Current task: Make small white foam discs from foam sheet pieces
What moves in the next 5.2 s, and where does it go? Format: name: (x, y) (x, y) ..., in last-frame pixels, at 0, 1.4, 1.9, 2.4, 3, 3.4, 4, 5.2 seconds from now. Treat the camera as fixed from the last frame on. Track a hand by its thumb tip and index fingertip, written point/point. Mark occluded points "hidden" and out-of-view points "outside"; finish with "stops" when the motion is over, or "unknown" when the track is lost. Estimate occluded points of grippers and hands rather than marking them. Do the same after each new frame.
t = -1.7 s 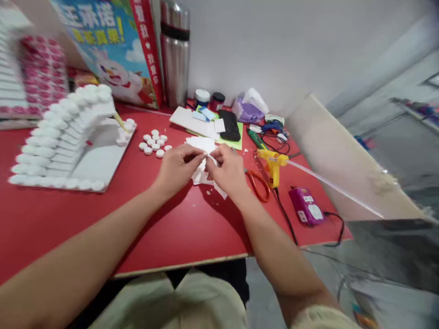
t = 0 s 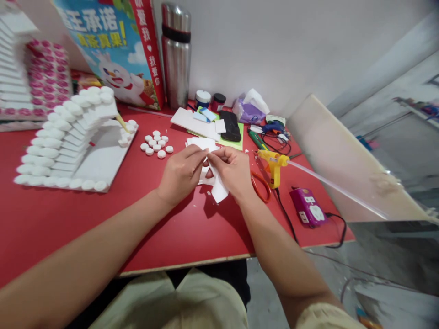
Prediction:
white foam strip with rolled end: (216, 179) (216, 178) (217, 177) (217, 178) (220, 171) (219, 170) (206, 157) (217, 167)
left hand: (204, 158)/(213, 156) (205, 156)/(208, 163) (207, 157)/(215, 156) (205, 161)/(211, 166) (207, 157)/(212, 159) stops
right hand: (204, 150)/(209, 159) (204, 153)/(207, 160) (205, 156)/(207, 158) (206, 160)/(209, 160) (214, 146)/(203, 153) (206, 155)/(202, 154) (204, 155)/(209, 162) (208, 153)/(205, 155)

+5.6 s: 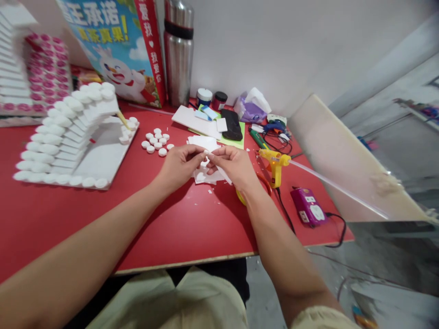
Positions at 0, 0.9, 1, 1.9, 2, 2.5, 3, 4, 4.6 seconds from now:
white foam strip with rolled end: (210, 156) (216, 167) (213, 157) (206, 150) (207, 150) (208, 151) (209, 153) (216, 163) (206, 151)
left hand: (208, 154)/(210, 157) (210, 155)/(217, 158) (209, 154)/(213, 155) (203, 149)/(206, 149) (206, 150)/(208, 150) (208, 151)/(213, 156) (213, 154)/(214, 154) (206, 153)/(209, 154) (208, 152)/(207, 153)
right hand: (203, 153)/(210, 156) (207, 150)/(213, 156) (206, 152)/(213, 157) (205, 153)/(209, 155) (206, 152)/(209, 156) (205, 148)/(207, 159) (208, 151)/(211, 159) (217, 137)/(203, 157) (206, 155)/(202, 154)

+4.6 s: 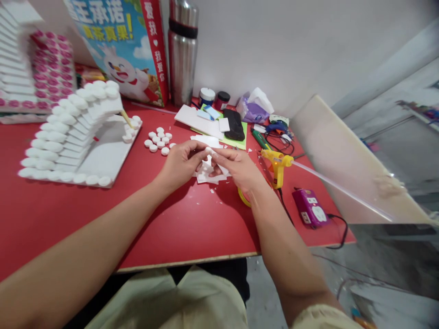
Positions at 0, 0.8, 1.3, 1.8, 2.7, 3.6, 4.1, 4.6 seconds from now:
white foam strip with rolled end: (209, 151) (210, 152) (212, 152) (211, 152) (216, 156) (211, 150) stops
left hand: (211, 152)/(210, 153) (207, 154)/(217, 150) (216, 152)/(216, 151) (213, 154)/(218, 156) (209, 152)/(214, 151) (210, 150)/(215, 151) (216, 153)/(217, 153) (212, 153)/(219, 156)
right hand: (209, 154)/(205, 153) (209, 150)/(210, 163) (212, 154)/(211, 160) (208, 151)/(212, 162) (217, 142)/(211, 151) (210, 152)/(210, 162) stops

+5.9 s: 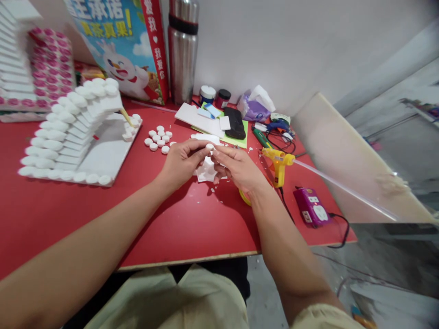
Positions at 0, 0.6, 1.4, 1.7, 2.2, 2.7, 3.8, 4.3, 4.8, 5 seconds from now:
right hand: (210, 150)/(206, 152) (213, 152)/(209, 163) (211, 151)/(210, 160) (211, 152)/(210, 163) (213, 154)/(211, 161) (221, 137)/(208, 146) (210, 152)/(206, 150) (214, 152)/(215, 161) (212, 151)/(211, 162) (214, 149)/(214, 160)

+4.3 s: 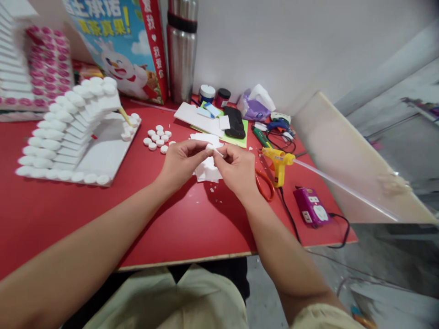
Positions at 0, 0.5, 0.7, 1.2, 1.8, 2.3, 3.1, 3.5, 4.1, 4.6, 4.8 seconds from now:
right hand: (213, 151)/(215, 161) (211, 150)/(210, 162) (214, 148)/(214, 159) (210, 153)/(212, 161) (218, 139)/(212, 154) (215, 144)/(214, 154) (211, 152)/(212, 161) (211, 153)/(210, 161) (211, 157)/(212, 167) (214, 144)/(215, 153) (211, 150)/(215, 152)

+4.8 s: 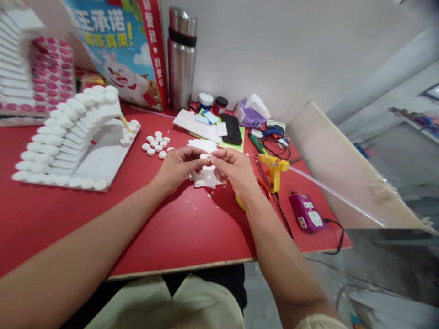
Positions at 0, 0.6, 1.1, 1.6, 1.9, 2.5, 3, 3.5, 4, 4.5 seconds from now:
white foam strip with rolled end: (205, 156) (205, 158) (205, 158) (205, 157) (205, 158) (202, 159) (204, 159) (205, 157) (203, 160) (203, 165)
left hand: (213, 162)/(208, 157) (211, 161)/(206, 158) (212, 161)/(208, 157) (213, 163)/(208, 157) (213, 163)/(208, 157) (213, 165)/(203, 158) (211, 162)/(205, 161) (208, 160)/(208, 160) (206, 163)/(207, 163) (207, 166)/(209, 166)
right hand: (208, 156)/(212, 158) (210, 158)/(210, 158) (209, 158)/(212, 159) (212, 160)/(212, 161) (211, 160)/(212, 161) (211, 164)/(208, 165) (203, 160)/(209, 163) (228, 140)/(222, 155) (209, 160)/(209, 155) (202, 168)/(204, 159)

